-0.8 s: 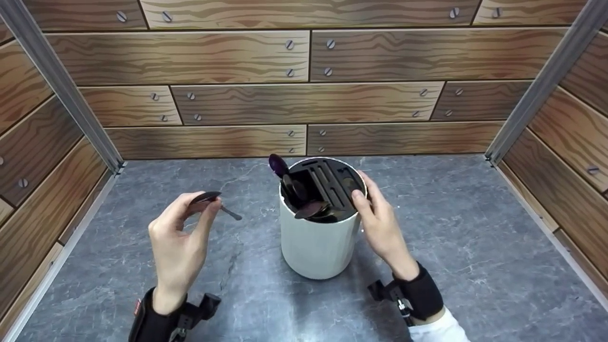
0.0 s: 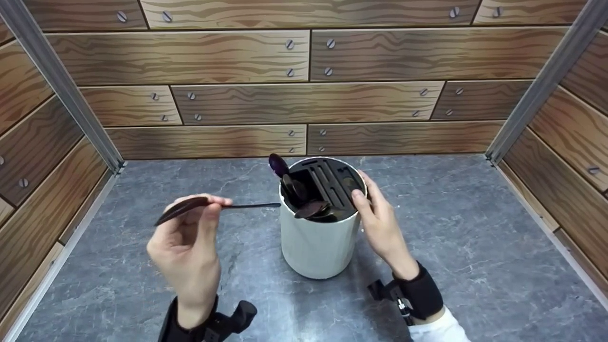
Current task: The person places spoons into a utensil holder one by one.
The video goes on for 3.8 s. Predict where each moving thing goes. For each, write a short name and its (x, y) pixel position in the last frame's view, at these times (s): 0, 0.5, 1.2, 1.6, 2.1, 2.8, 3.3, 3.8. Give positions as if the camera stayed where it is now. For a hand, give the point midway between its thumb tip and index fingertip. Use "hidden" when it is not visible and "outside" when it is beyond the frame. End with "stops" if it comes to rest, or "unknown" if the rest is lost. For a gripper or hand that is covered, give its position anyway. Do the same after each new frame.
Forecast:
dark metal spoon: (198, 203) (227, 200) (283, 199) (297, 198) (307, 195) (306, 193) (307, 196) (310, 199)
left hand: (227, 205) (258, 203) (300, 205) (310, 205) (314, 205) stops

